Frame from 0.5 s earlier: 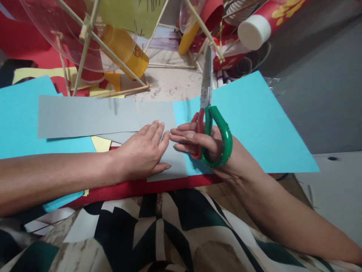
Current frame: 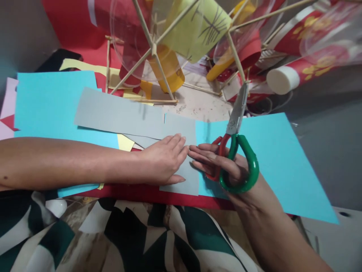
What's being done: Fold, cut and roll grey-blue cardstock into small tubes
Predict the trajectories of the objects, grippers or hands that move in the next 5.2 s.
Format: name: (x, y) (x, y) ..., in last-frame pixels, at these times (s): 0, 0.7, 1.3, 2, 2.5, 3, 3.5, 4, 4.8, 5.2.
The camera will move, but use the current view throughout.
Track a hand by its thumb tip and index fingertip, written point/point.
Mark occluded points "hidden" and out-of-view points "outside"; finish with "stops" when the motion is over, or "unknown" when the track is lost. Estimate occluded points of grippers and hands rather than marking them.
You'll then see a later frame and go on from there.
scissors with green and red handles: (232, 139) (235, 139) (254, 144) (265, 264) (255, 269) outside (221, 253) (214, 248) (213, 244) (213, 243)
left hand: (182, 179)/(186, 147) (182, 178)/(186, 147) (181, 175)/(198, 157) (188, 182)/(200, 163) (187, 181)/(200, 161) (193, 188)/(202, 163) (189, 182)/(201, 162) (187, 182)/(200, 162) (184, 182)/(202, 163) (186, 182)/(204, 162)
right hand: (203, 153)/(201, 147) (206, 150)/(203, 145) (220, 154)/(221, 150) outside unknown

